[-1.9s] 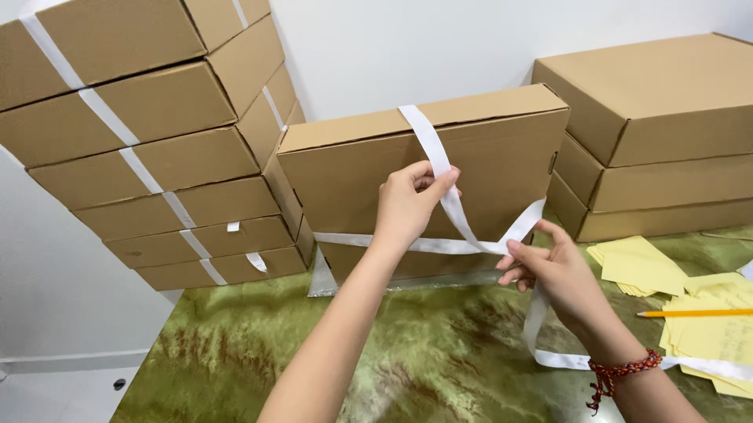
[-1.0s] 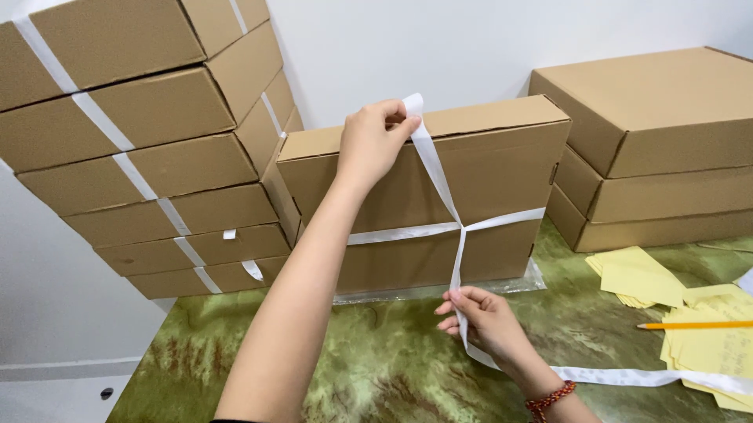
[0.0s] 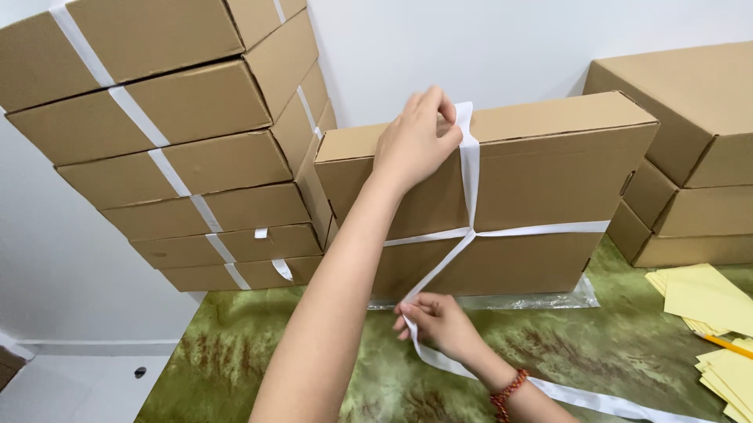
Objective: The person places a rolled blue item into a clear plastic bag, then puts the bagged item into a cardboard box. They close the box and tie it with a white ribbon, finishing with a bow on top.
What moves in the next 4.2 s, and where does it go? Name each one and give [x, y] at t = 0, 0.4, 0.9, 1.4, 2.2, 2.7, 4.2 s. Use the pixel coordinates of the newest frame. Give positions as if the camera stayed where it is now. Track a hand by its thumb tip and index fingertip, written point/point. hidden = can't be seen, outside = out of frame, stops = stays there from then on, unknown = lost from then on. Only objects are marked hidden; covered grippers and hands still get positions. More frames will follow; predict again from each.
brown cardboard box: [482, 202] [482, 202] [481, 207] [482, 205] [484, 166] [473, 241] [488, 347]
white ribbon: [472, 233] [477, 236] [477, 233] [475, 236] [450, 224] [391, 339] [473, 338]
left hand: [445, 131]/[446, 122] [453, 134]/[464, 128] [493, 174]/[465, 140] [489, 174]/[466, 115] [429, 142]/[418, 85] [317, 318]/[333, 146] outside
right hand: [402, 306]/[398, 316] [500, 342]/[487, 328] [468, 307]/[460, 314] [455, 300]/[451, 308] [470, 302]/[466, 306] [495, 223]/[480, 226] [560, 264]/[532, 259]

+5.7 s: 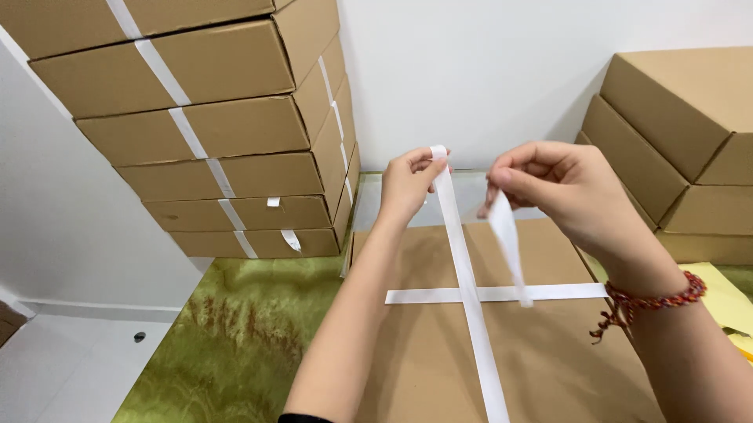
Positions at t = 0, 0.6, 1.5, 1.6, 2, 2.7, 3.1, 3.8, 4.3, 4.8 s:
white ribbon: [468, 293] [472, 298] [467, 297] [470, 297] [464, 300] [466, 307] [471, 309] [472, 305] [509, 363] [492, 326]
left hand: [443, 161]/[448, 156] [446, 206]/[438, 191] [479, 240]/[462, 250] [473, 241]/[460, 248] [468, 199]/[467, 202] [429, 212]/[419, 234] [432, 215]/[421, 239] [484, 241]/[482, 224] [553, 321]/[605, 307] [543, 260]/[552, 233]
right hand: [494, 178]/[490, 187] outside [469, 230]/[459, 212] [472, 231]/[461, 213] [458, 223]/[461, 219] [462, 211]/[457, 213] [457, 190]/[452, 192] [494, 204]/[481, 204] [631, 419]/outside [526, 308]/[545, 325]

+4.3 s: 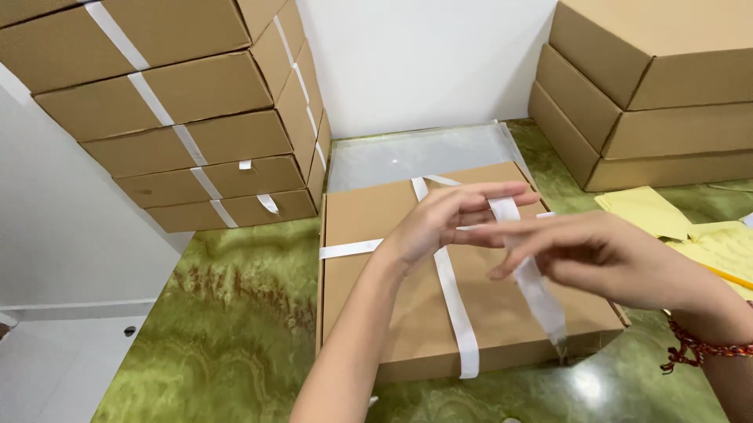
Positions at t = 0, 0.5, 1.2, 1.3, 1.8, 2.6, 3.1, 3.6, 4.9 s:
white ribbon: [453, 244] [442, 226] [437, 231] [438, 230] [438, 233] [437, 233] [442, 231] stops
left hand: [482, 201]/[525, 190] [474, 158]/[485, 141] [440, 219]/[441, 219] [440, 223]/[440, 221] [450, 240]/[439, 233] [444, 226]/[442, 225] [459, 253]/[459, 237] [476, 236]/[476, 239] [526, 343]/[540, 334]
right hand: [538, 260]/[503, 269] [471, 211]/[488, 223] [447, 177]/[453, 184] [449, 175]/[454, 182] [448, 182]/[453, 189] [453, 190]/[456, 191] [466, 216]/[467, 217] [479, 253]/[464, 238] [516, 277]/[498, 262]

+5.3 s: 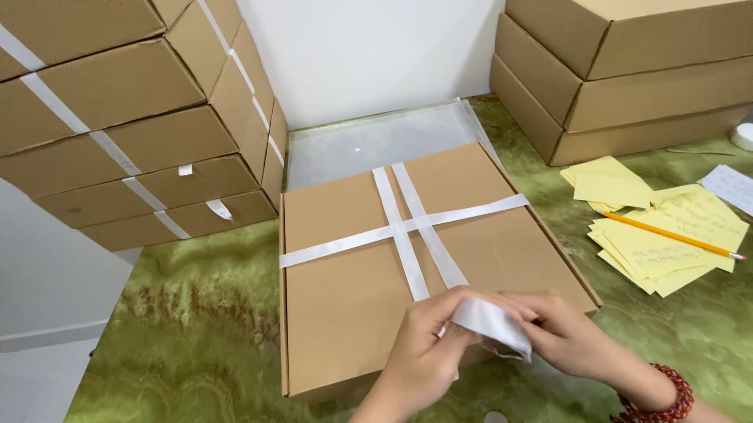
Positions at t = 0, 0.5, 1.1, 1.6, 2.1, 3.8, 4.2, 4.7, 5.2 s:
left hand: [476, 306]/[507, 315] [417, 231]/[410, 268] [428, 249]/[409, 272] [427, 257]/[406, 286] [443, 287]/[446, 313] outside [430, 248]/[434, 249] [429, 257]/[429, 260] [404, 249]/[427, 236]
right hand: [499, 320]/[489, 338] [575, 313]/[573, 375] [527, 262]/[556, 280] [521, 259]/[492, 257] [551, 285]/[531, 312] [552, 297]/[531, 304] [528, 263]/[512, 248] [508, 375]/[471, 332] [480, 296]/[452, 278]

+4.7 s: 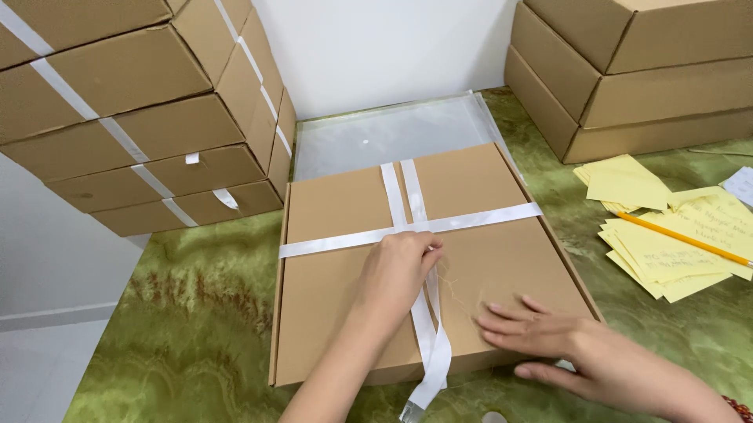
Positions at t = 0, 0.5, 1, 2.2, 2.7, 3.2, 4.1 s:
white ribbon: [412, 229] [414, 228] [412, 230] [390, 225] [422, 225] [422, 227] [415, 231]
left hand: [436, 252]/[436, 255] [411, 243]/[434, 231] [399, 214]/[386, 219] [372, 177]/[373, 186] [389, 201]/[394, 210] [395, 203]/[401, 215] [403, 228]/[407, 224]
right hand: [513, 376]/[476, 331] [487, 294]/[459, 275] [537, 312]/[509, 299] [399, 110]/[390, 136] [421, 240]/[427, 239] [415, 258]/[431, 238] [408, 237]/[415, 212]

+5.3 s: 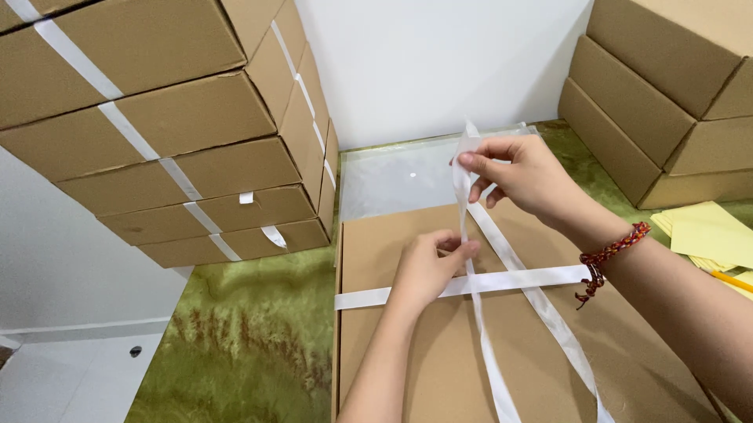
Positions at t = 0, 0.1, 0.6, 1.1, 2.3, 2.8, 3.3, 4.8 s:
white ribbon: [476, 283] [478, 282] [480, 285] [468, 284] [471, 286] [477, 291] [484, 293] [497, 273]
left hand: [481, 248]/[473, 246] [480, 247]/[470, 239] [480, 247]/[476, 248] [459, 256]/[451, 258] [457, 241]/[467, 241] [427, 305]/[430, 308] [367, 287]/[363, 277] [467, 277]/[452, 287]
right hand: [463, 161]/[457, 168] [460, 148]/[454, 151] [461, 139]/[450, 140] [506, 241]/[524, 260] [465, 255]/[460, 254] [494, 261]/[502, 288] [546, 282]/[532, 244] [522, 240]/[515, 239]

